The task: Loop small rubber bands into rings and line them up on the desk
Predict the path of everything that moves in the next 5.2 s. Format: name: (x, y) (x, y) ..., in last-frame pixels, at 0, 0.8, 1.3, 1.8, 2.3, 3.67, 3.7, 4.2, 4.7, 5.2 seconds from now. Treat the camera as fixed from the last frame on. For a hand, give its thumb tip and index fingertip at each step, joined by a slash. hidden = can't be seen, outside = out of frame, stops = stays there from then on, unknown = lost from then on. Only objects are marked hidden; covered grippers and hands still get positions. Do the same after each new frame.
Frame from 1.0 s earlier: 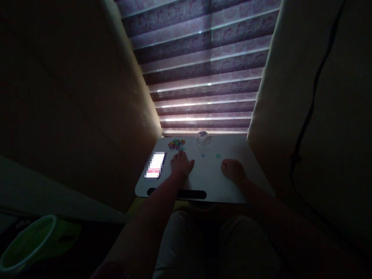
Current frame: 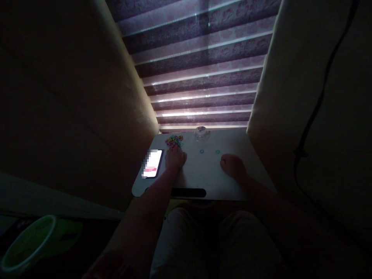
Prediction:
small pink rubber band: hidden hidden hidden hidden hidden hidden hidden (179, 151) (190, 165) (213, 170)
left hand: (183, 153)/(177, 145) (176, 149)/(173, 147) (176, 150)/(175, 148) (181, 153)/(179, 150) (182, 152)/(181, 153) (181, 152)/(181, 151) (181, 152)/(180, 151) (182, 153)/(181, 150) (192, 166)/(191, 164) (211, 169)/(212, 168)
right hand: (223, 161)/(223, 164) (224, 161)/(223, 165) (223, 161)/(223, 165) (223, 161)/(223, 165) (224, 161)/(223, 164) (224, 161)/(223, 164) (223, 161)/(223, 164) (224, 161)/(223, 165) (224, 162)/(222, 165) (213, 171)/(212, 172)

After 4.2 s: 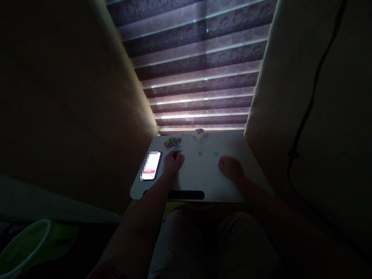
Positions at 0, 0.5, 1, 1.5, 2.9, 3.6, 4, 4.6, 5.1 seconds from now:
small pink rubber band: (177, 153) (188, 167) (211, 171) stops
left hand: (180, 155)/(179, 152) (190, 168)/(190, 166) (209, 171)/(210, 170) (209, 171)/(208, 170) (210, 171)/(210, 172) (211, 173)/(212, 171) (213, 174)/(212, 174) (213, 174)/(212, 177) (210, 178)/(211, 181)
right hand: (222, 163)/(221, 167) (221, 164)/(220, 167) (211, 173)/(210, 174) (211, 170)/(213, 175) (212, 171)/(217, 178) (212, 172)/(214, 177) stops

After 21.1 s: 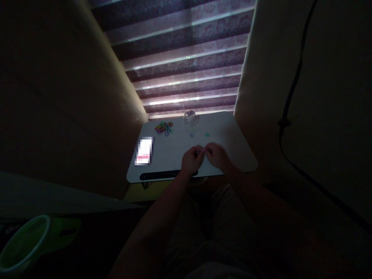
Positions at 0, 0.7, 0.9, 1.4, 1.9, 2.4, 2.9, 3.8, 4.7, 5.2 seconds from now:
left hand: (204, 151)/(201, 154) (204, 151)/(201, 155) (204, 151)/(201, 154) (204, 152)/(202, 154) (204, 153)/(202, 155) (204, 153)/(202, 154) (204, 152)/(202, 155) (200, 151)/(202, 151) (204, 152)/(206, 148) (203, 153)/(203, 150)

